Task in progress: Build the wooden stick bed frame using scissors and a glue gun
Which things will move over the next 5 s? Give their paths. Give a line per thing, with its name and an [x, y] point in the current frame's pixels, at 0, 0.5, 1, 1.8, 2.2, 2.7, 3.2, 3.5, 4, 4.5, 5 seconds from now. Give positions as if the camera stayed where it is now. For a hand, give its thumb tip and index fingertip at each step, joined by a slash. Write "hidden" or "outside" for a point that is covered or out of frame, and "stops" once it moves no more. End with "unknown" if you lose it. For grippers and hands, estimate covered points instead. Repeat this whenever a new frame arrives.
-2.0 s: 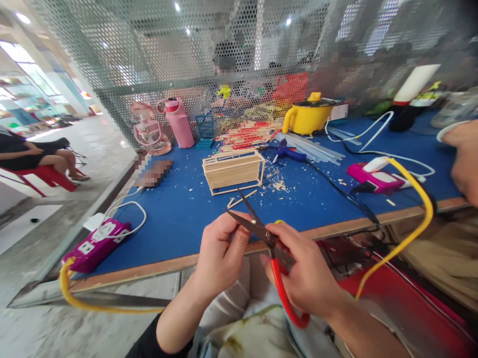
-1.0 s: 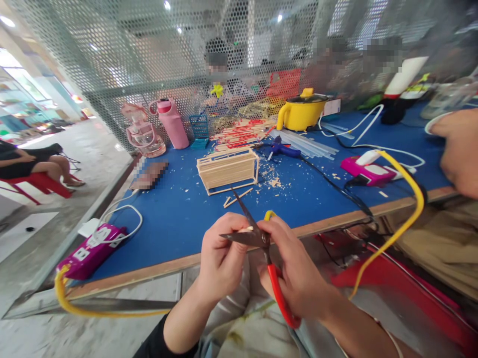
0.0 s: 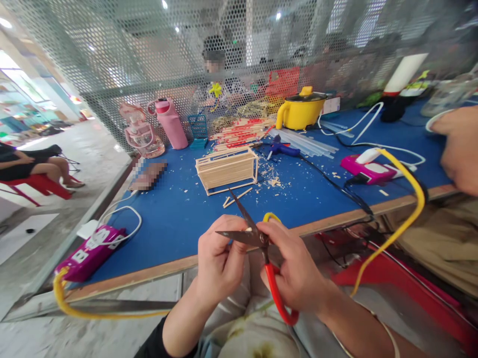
scissors with red and yellow handles: [264, 242] [309, 215] [292, 184] stops
wooden stick bed frame: [227, 172] [227, 172] [227, 172] [227, 172] [237, 170] [241, 174] stops
small wooden stick piece: [248, 231] [243, 220] [239, 185] hidden hidden hidden [199, 167] stops
left hand: [247, 234]/[255, 237] [243, 223]/[247, 225] [233, 193]/[237, 193] [215, 164]/[216, 167] [201, 155]/[205, 153] [200, 163]/[203, 152] [205, 169]/[203, 152] [205, 167]/[203, 152] [206, 167]/[203, 153] [202, 170]/[201, 152] [201, 170]/[200, 153]
right hand: [270, 263]/[254, 234] [293, 223]/[300, 203] [273, 178]/[262, 174] [222, 159]/[225, 173] [209, 153]/[211, 158] [201, 163]/[212, 168] [202, 164]/[203, 172] [206, 161]/[199, 163] [210, 163]/[205, 169] [205, 165]/[202, 170] [205, 165]/[203, 171]

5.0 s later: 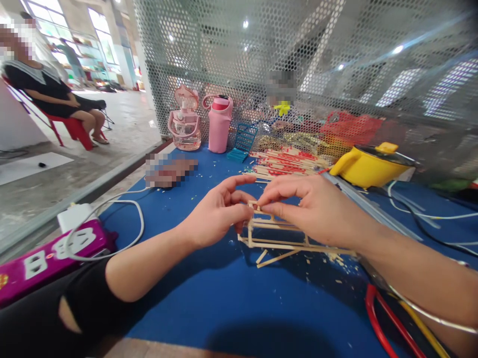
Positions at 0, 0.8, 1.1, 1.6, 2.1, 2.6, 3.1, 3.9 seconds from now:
wooden stick bed frame: [294, 232] [290, 237] [288, 239] [296, 238] [296, 236] [275, 218] [277, 219] [281, 223]
small wooden stick piece: [253, 204] hidden hidden hidden hidden hidden hidden [243, 208]
left hand: [257, 212]/[259, 181] [268, 222]/[258, 188] [267, 222]/[258, 188] [267, 223]/[258, 189] [267, 223]/[258, 187] [252, 213]/[248, 179] [255, 217]/[251, 179] [257, 218]/[252, 182]
right hand: [265, 205]/[258, 212] [312, 213]/[304, 196] [275, 252]/[277, 213] [403, 357]/[390, 309] [337, 291]/[359, 246] [282, 227]/[282, 195] [285, 229]/[285, 195] [260, 213]/[247, 213]

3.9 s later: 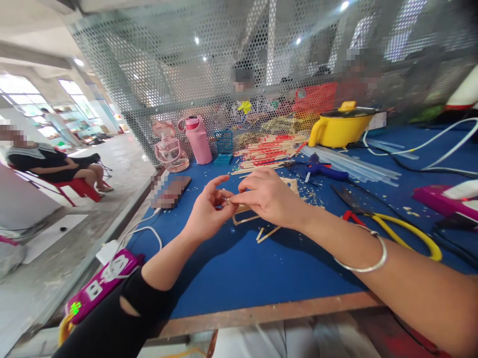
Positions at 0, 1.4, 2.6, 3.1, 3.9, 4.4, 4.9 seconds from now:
wooden stick bed frame: [264, 202] [252, 190] [247, 188] stops
blue glue gun: [322, 169] hidden hidden [276, 160] [291, 172] [288, 173] [286, 173]
left hand: [240, 204]/[230, 179] [219, 187]/[217, 195] [235, 199]/[215, 202] [228, 194]/[211, 200] [230, 193]/[212, 201] [233, 195]/[214, 202] [234, 196]/[215, 203]
right hand: [240, 200]/[232, 203] [288, 169]/[285, 155] unknown

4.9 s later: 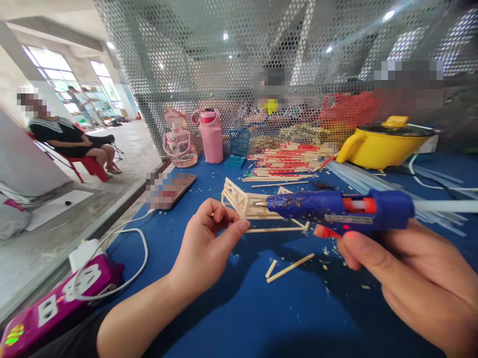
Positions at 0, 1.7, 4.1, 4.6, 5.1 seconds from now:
wooden stick bed frame: [266, 209] [266, 212] [271, 211] [279, 212] [264, 203]
blue glue gun: hidden hidden hidden [373, 186] [392, 211]
left hand: [247, 219]/[220, 223] [250, 219]/[214, 230] [245, 216]/[212, 225] [238, 204]/[209, 215] [232, 204]/[206, 215]

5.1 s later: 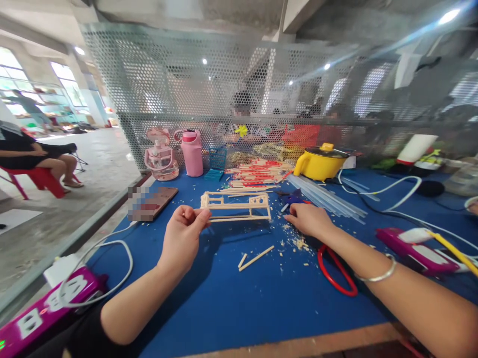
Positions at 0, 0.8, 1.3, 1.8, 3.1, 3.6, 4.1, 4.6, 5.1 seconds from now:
wooden stick bed frame: [236, 207] [246, 221] [250, 216] [250, 216] [247, 222] stops
small wooden stick piece: hidden hidden [235, 255] hidden [240, 206] [230, 209] [227, 215] stops
left hand: [211, 208]/[191, 218] [210, 210]/[212, 219] [239, 248]/[233, 275] [214, 220]/[210, 226] [233, 226]/[218, 216] stops
right hand: [286, 215]/[294, 218] [258, 212]/[252, 207] [236, 254]/[229, 255] [267, 206]/[267, 207] [240, 204]/[242, 207] [229, 207]/[232, 212] [230, 212]/[227, 215] [237, 210]/[229, 187] [229, 217]/[221, 189]

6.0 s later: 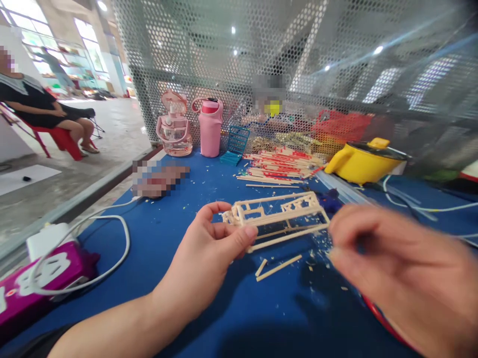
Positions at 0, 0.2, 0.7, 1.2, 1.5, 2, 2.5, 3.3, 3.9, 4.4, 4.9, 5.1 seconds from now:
wooden stick bed frame: [276, 220] [297, 233] [346, 201] [309, 212] [307, 212] [303, 210] [307, 215] [301, 203] [270, 197] [253, 173] [264, 186] [265, 192]
left hand: [261, 223]/[236, 206] [285, 256]/[250, 219] [266, 239]/[248, 195] [296, 274]/[270, 212] [296, 269]/[268, 209] [292, 272]/[268, 210] [284, 256]/[271, 215] [292, 262]/[291, 257] [269, 235]/[262, 241] [252, 222]/[244, 214] [238, 214]/[235, 206] [233, 207]/[234, 196]
right hand: [308, 250]/[315, 245] [300, 255]/[281, 272] [322, 229]/[335, 209] [302, 238]/[313, 226] [299, 240]/[314, 229] [298, 242]/[309, 229] [300, 240]/[312, 228] [323, 228]/[321, 204] [406, 307]/[375, 278] [476, 333]/[425, 288] [287, 284]/[300, 293] [261, 296]/[288, 297]

